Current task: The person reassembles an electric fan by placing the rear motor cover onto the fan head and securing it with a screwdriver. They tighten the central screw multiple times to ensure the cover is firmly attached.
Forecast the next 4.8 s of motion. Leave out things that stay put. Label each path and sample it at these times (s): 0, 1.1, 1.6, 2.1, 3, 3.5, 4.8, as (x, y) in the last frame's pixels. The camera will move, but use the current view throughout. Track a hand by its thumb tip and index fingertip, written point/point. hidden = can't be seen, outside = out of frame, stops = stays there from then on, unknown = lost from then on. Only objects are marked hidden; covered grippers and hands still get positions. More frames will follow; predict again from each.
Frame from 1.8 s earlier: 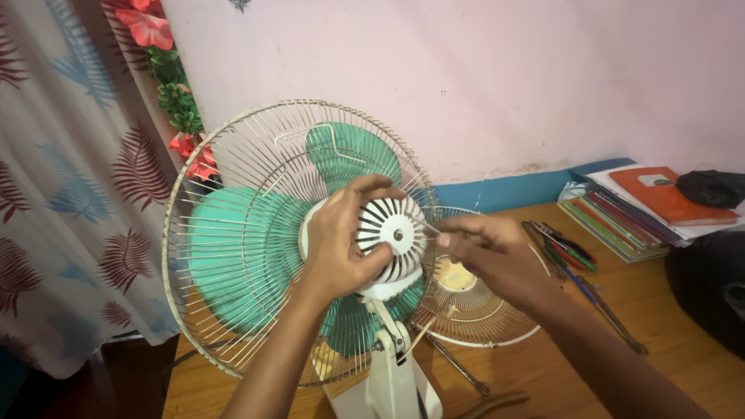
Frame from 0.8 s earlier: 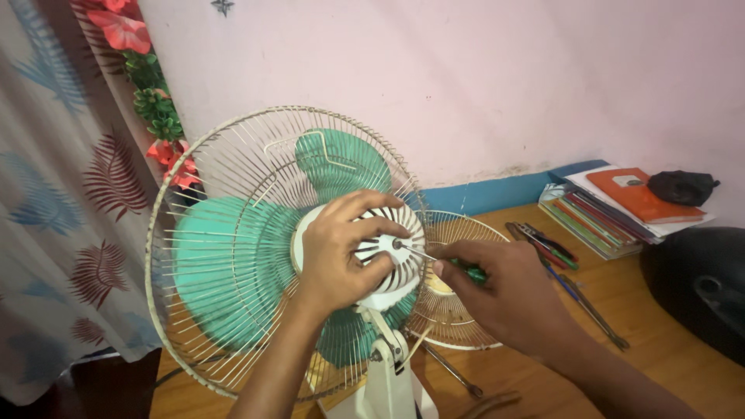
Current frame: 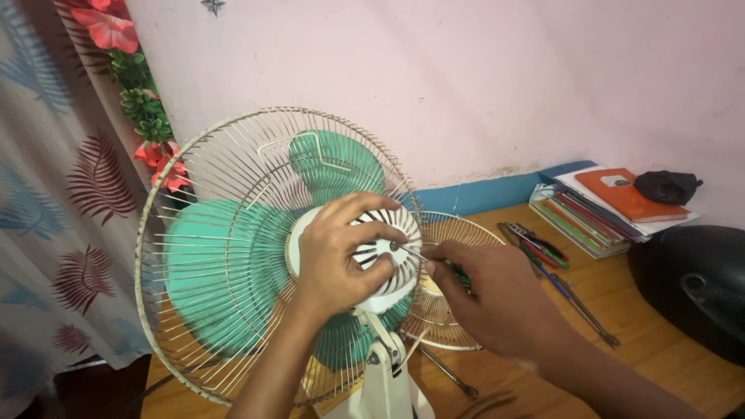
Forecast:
green-handled screwdriver: (445, 265) (444, 273) (443, 276) (435, 266) (425, 265) (419, 257) (417, 260)
right hand: (431, 268)/(424, 256) (429, 273)/(423, 259) (432, 277)/(428, 264) (425, 269)/(427, 262) (442, 282)/(435, 253) (446, 284)/(446, 269) (445, 283)/(438, 250)

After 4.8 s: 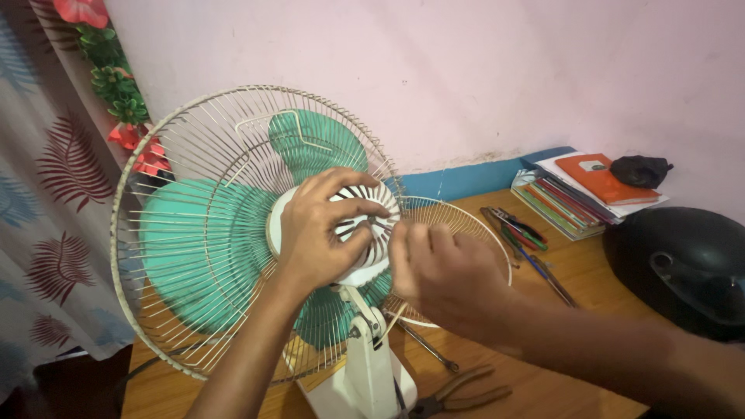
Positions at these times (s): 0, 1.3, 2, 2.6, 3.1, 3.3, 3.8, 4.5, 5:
green-handled screwdriver: (393, 229) (396, 231) (394, 229) (404, 221) (424, 232) (406, 231) (405, 219) (405, 222) (411, 227)
right hand: (420, 251)/(414, 219) (416, 243)/(396, 223) (421, 251)/(407, 218) (424, 239)/(425, 235) (415, 239)/(415, 238) (418, 238)/(417, 237) (405, 239)/(421, 232) (405, 229)/(425, 227) (421, 238)/(406, 213)

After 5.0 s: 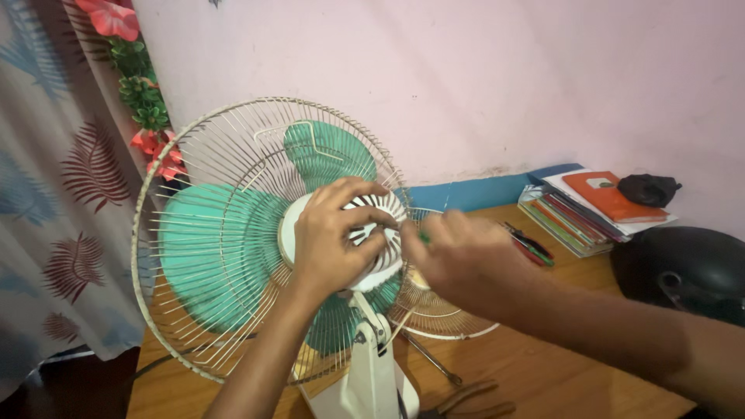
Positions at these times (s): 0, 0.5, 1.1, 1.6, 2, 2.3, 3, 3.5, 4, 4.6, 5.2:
green-handled screwdriver: (419, 235) (412, 232) (433, 232) (449, 232) (409, 230) (401, 224) (499, 211) (483, 251) (472, 274) (540, 333) (533, 331)
white slotted motor cover: (369, 233) (372, 234) (369, 234) (372, 237) (371, 238) (365, 237) (358, 229) (332, 231) stops
left hand: (380, 235)/(389, 225) (379, 237)/(393, 223) (381, 238)/(387, 225) (378, 237)/(389, 220) (381, 242)/(392, 202) (377, 235)/(382, 196) (395, 214)/(400, 190) (304, 251)/(291, 235) (402, 230)/(400, 227) (543, 338)/(545, 326) (512, 358)/(511, 339)
right hand: (429, 246)/(415, 222) (438, 258)/(420, 230) (413, 250)/(407, 237) (419, 240)/(435, 226) (391, 234)/(398, 221) (399, 230)/(394, 215) (481, 219)/(481, 210) (476, 261)/(472, 257) (464, 282)/(464, 281) (530, 332)/(528, 329) (526, 334)/(526, 331)

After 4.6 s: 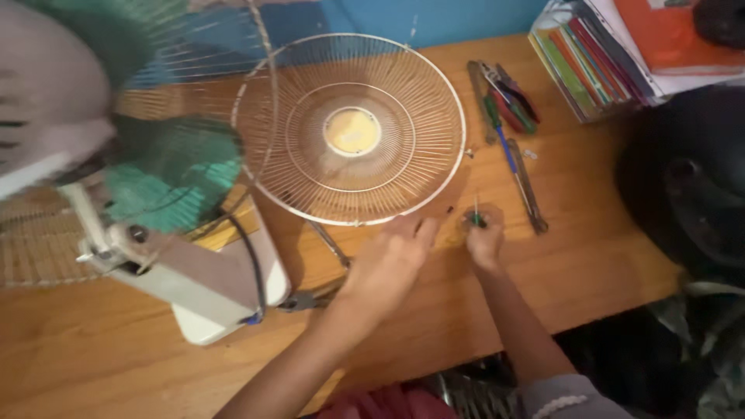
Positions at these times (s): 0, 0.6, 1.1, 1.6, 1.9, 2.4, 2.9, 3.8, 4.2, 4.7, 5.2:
green-handled screwdriver: (477, 216) (466, 215) (229, 85) outside outside outside outside outside outside outside outside
white slotted motor cover: (41, 99) (41, 99) (41, 99) (55, 72) (66, 71) (77, 71) (104, 96) (115, 113) (110, 102) (107, 93) (105, 95)
small dark screw: (449, 209) hidden hidden outside outside hidden hidden outside outside outside hidden
left hand: (419, 249)/(426, 235) (418, 246)/(426, 225) (97, 221)/(63, 189) outside outside outside (5, 153)/outside (10, 159)/outside (9, 156)/outside outside outside
right hand: (466, 214)/(465, 211) (456, 218)/(458, 214) (197, 121)/(189, 92) outside outside outside outside outside outside outside outside

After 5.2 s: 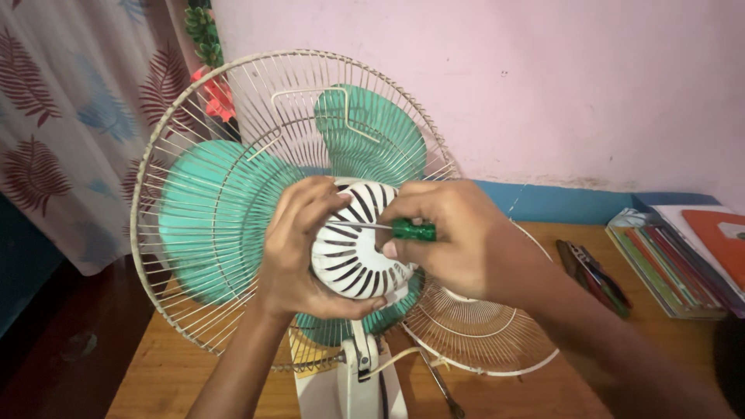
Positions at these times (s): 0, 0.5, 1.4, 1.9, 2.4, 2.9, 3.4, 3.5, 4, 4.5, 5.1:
green-handled screwdriver: (396, 228) (386, 231) (381, 230) (429, 201) (453, 267) (441, 267) (417, 254) (408, 250) (411, 249) (398, 262) (404, 253)
white slotted motor cover: (364, 241) (365, 240) (364, 239) (368, 233) (371, 237) (377, 234) (379, 235) (381, 234) (381, 236) (380, 235) (378, 231)
right hand: (389, 251)/(381, 236) (400, 251)/(381, 228) (396, 245)/(388, 229) (415, 225)/(415, 212) (425, 271)/(423, 248) (417, 263)/(427, 266) (410, 270)/(418, 261) (432, 279)/(424, 262) (438, 263)/(419, 241) (430, 266)/(436, 261) (436, 265)/(439, 263)

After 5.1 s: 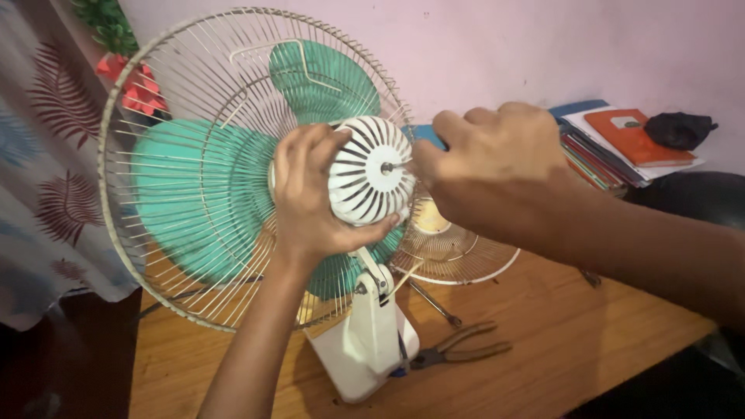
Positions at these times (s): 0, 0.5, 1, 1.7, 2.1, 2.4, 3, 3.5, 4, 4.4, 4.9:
green-handled screwdriver: (417, 166) (437, 171) (431, 165) (412, 170) (412, 171) (433, 165) (453, 198) (477, 343) (427, 404) (430, 404) outside
white slotted motor cover: (370, 172) (371, 172) (372, 171) (377, 175) (374, 175) (369, 176) (371, 183) (348, 232) hidden hidden hidden
small dark screw: (387, 168) (386, 169) (387, 172) (383, 163) (384, 171) (392, 170) (350, 336) (333, 405) stops
left hand: (394, 211)/(344, 135) (394, 213)/(345, 135) (393, 217)/(344, 136) (393, 212)/(344, 135) (394, 213)/(343, 134) (391, 212)/(344, 138) (401, 231)/(343, 141) (334, 347)/(317, 340) outside outside outside
right hand: (447, 168)/(450, 165) (441, 166)/(452, 166) (432, 172)/(437, 157) (453, 178)/(449, 158) (432, 162)/(417, 142) (446, 175)/(437, 160) (429, 202)/(439, 200) (455, 345)/(457, 345) (415, 414)/(415, 412) (417, 413)/(420, 414) outside

